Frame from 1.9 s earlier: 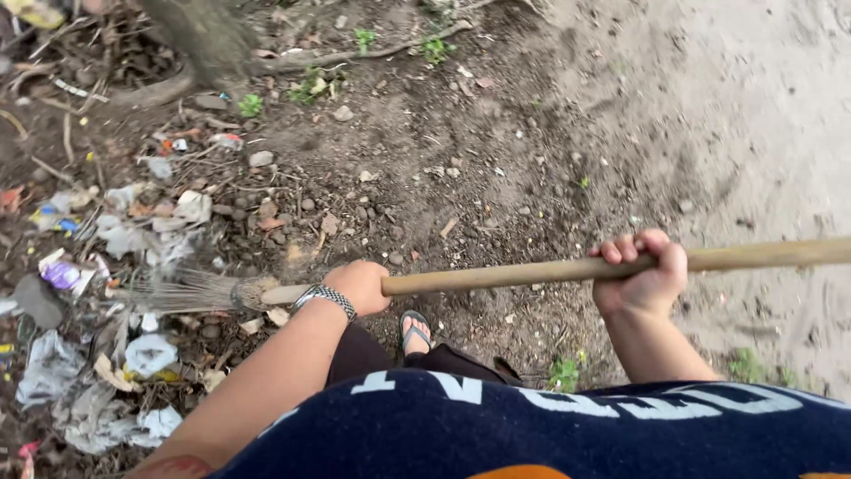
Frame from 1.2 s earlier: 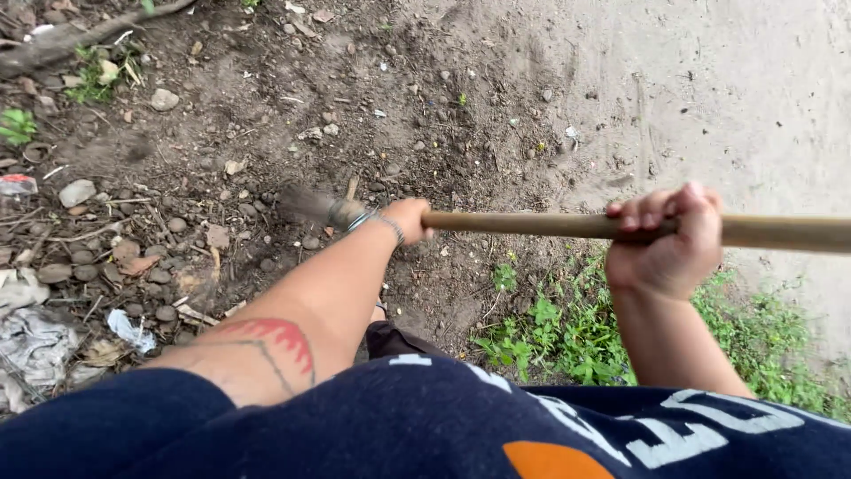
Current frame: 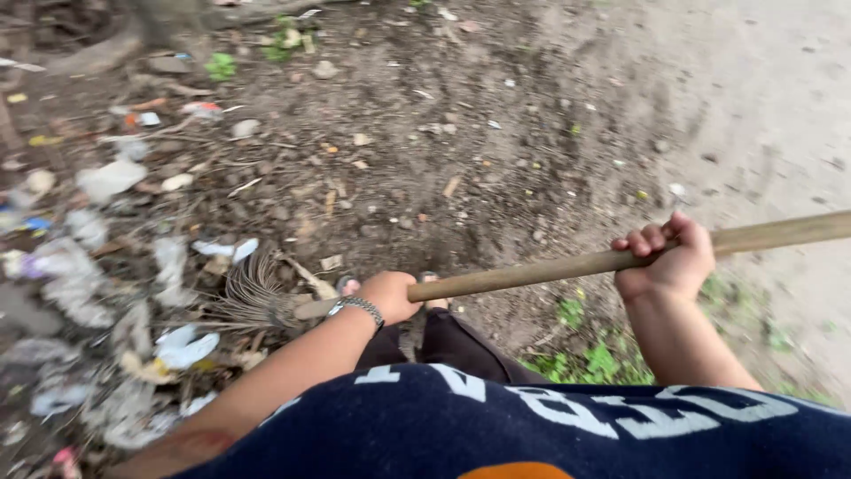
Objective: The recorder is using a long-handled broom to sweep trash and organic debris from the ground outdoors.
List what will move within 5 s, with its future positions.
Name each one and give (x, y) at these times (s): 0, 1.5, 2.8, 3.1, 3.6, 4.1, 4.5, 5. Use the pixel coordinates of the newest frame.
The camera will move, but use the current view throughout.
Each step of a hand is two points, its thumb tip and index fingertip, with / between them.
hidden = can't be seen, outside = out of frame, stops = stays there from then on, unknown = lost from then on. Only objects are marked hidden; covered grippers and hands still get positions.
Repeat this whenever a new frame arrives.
long-handled wooden broom: (485, 281) (383, 278) (320, 279) (519, 234) (417, 150) (456, 71) (336, 78) (353, 12)
pale blue plastic scrap: (226, 249) (188, 257) stops
orange scrap: hidden hidden (122, 110) (122, 110) (20, 34) outside outside outside
left hand: (422, 306)/(422, 290) (285, 280)/(288, 271) (236, 296)/(247, 290) (456, 233)/(453, 220) (351, 180)/(348, 171) (408, 101)/(402, 93) (270, 123)/(266, 118) (319, 57)/(315, 47)
right hand: (682, 215)/(675, 232) (521, 272)/(516, 283) (493, 263)/(494, 272) (748, 264)/(738, 281) (549, 102)/(551, 109) (657, 18)/(657, 37) (439, 6)/(442, 14) outside

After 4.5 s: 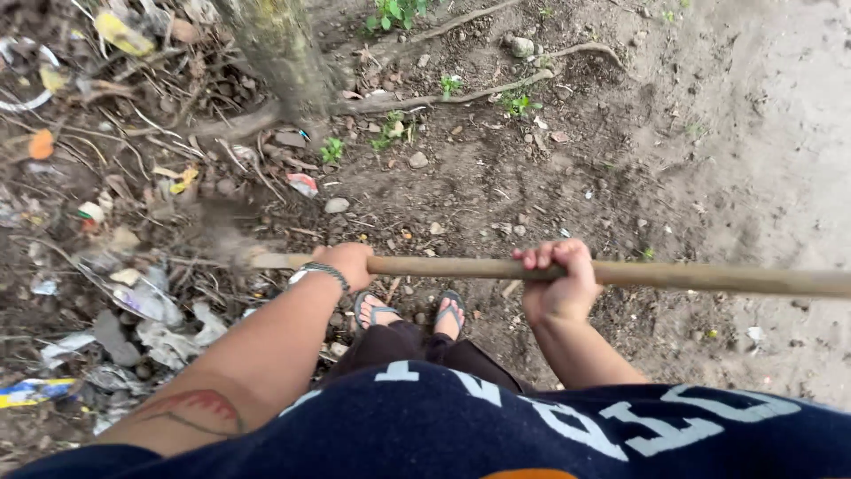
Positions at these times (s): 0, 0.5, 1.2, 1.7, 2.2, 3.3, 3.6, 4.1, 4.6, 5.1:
long-handled wooden broom: (445, 267) (480, 241) (358, 219) (413, 204) (438, 89) (435, 26) (419, 8) outside outside (226, 197)
left hand: (373, 279)/(369, 269) (432, 243)/(430, 230) (294, 235)/(296, 224) (365, 219)/(359, 207) (432, 99)/(426, 92) (447, 132)/(438, 141) (429, 119)/(417, 128) outside (367, 131)/(360, 140) (276, 248)/(278, 256)
right hand: (560, 247)/(562, 256) (685, 276)/(683, 291) (488, 202)/(491, 206) (515, 187)/(515, 193) (599, 57)/(599, 63) outside outside outside outside (80, 70)/(105, 53)

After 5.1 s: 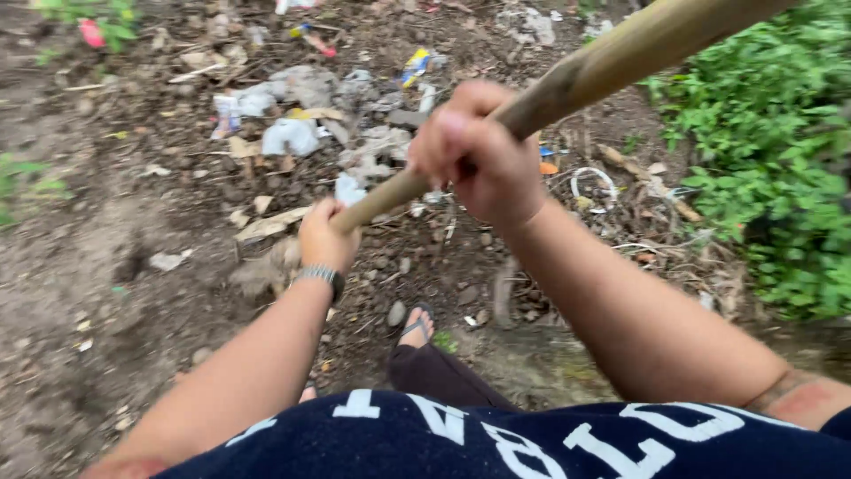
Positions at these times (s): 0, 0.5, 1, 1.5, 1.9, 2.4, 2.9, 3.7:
long-handled wooden broom: (386, 197) (580, 59) (574, 14) (495, 29) (526, 8) outside outside outside
left hand: (352, 221)/(344, 217) (511, 102)/(506, 94) (517, 86)/(519, 78) (440, 102)/(438, 97) (452, 89)/(451, 82) outside outside (285, 29)/(274, 20)
right hand: (447, 127)/(463, 157) outside outside outside outside outside outside outside

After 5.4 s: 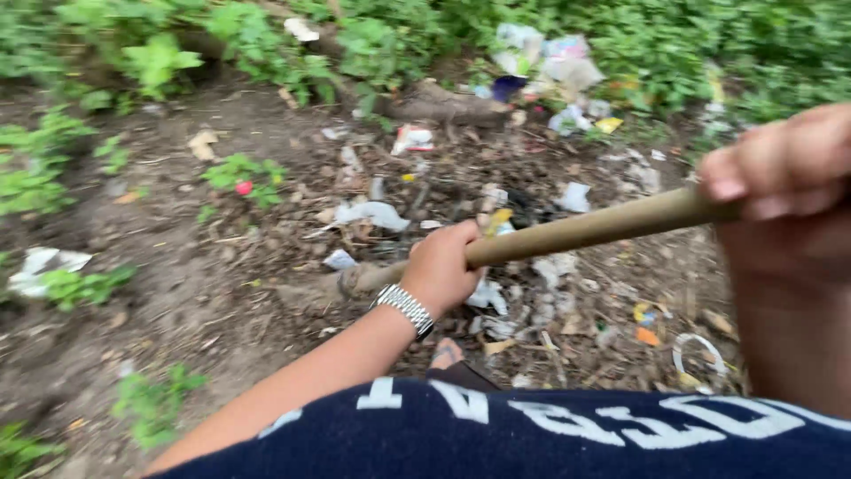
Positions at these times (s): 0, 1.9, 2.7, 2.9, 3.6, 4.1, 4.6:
long-handled wooden broom: (532, 241) (399, 98) (194, 79) (129, 52) (243, 129) (174, 71) (387, 45)
small pink wrapper: (245, 188) (245, 188) (245, 188) (245, 188) (85, 38) (290, 134) (290, 134)
purple wrapper: hidden hidden hidden hidden hidden (228, 109) (220, 93)
left hand: (477, 266)/(474, 249) (379, 135)/(367, 122) (265, 140)/(263, 129) (236, 113)/(235, 102) (300, 176)/(299, 163) (175, 119)/(176, 108) (399, 100)/(402, 90)
right hand: (805, 143)/(763, 187) outside/(600, 17) outside outside (67, 19)/(68, 32) outside outside

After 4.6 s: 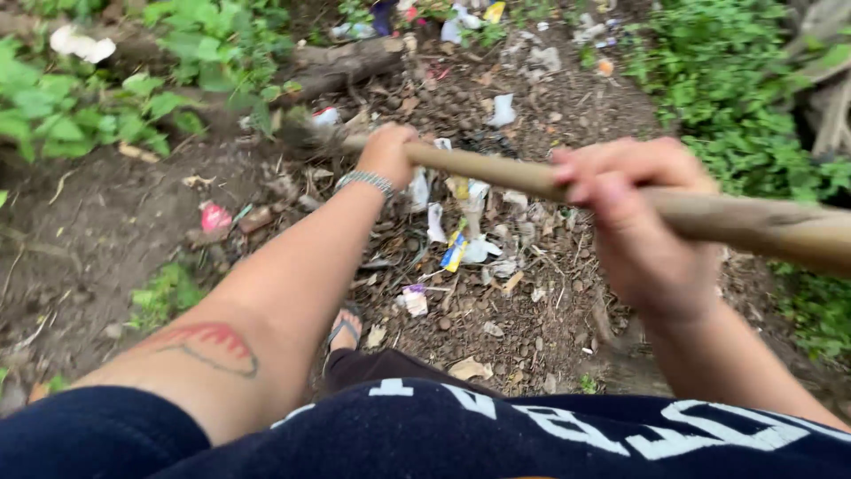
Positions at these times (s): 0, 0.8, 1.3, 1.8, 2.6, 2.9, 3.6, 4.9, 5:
long-handled wooden broom: (472, 165) (392, 378) outside outside outside outside outside outside outside
large brown paper sheet: hidden (463, 408) (463, 408) (463, 408) (463, 408) (463, 408) (463, 408) (463, 408) outside
blue and yellow wrapper: (455, 250) (455, 250) (455, 250) (455, 250) (455, 250) (455, 250) (461, 430) (443, 250) (443, 250)
purple wrapper: (252, 298) (241, 295) (281, 355) (281, 355) (281, 355) (281, 355) hidden hidden hidden
left hand: (416, 163)/(416, 151) (359, 306)/(363, 299) (306, 429)/(302, 423) outside outside outside outside outside outside
right hand: (605, 184)/(608, 185) outside outside outside unknown

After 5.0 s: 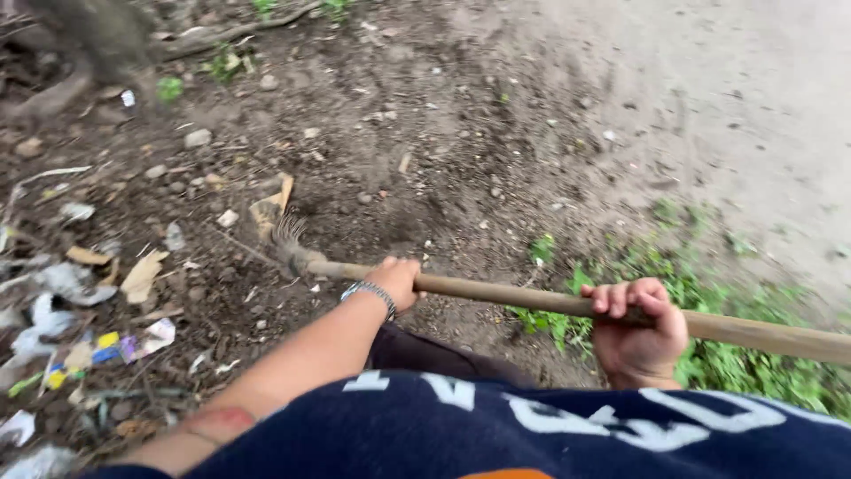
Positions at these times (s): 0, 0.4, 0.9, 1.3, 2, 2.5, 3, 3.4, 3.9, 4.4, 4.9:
long-handled wooden broom: (492, 293) (449, 227) (503, 193) (382, 197) (409, 209) (288, 236) (358, 175) (437, 158) (341, 92) (323, 64) (142, 19)
large brown paper sheet: (271, 210) (219, 169) (203, 169) (120, 180) outside outside outside stops
left hand: (425, 296)/(415, 278) (385, 253)/(374, 243) (451, 210)/(447, 203) (332, 230)/(325, 226) (350, 223)/(354, 215) (228, 253)/(220, 237) (315, 185)/(312, 178) (387, 175)/(384, 165) (286, 132)/(279, 128) (288, 118)/(285, 117) (103, 77)/(106, 84)
right hand: (649, 295)/(637, 307) (585, 184)/(583, 194) (696, 180)/(687, 193) (512, 137)/(506, 150) (641, 212)/(628, 233) (386, 206)/(382, 206) (554, 180)/(542, 189) (524, 143)/(517, 140) (454, 37)/(454, 43) outside outside

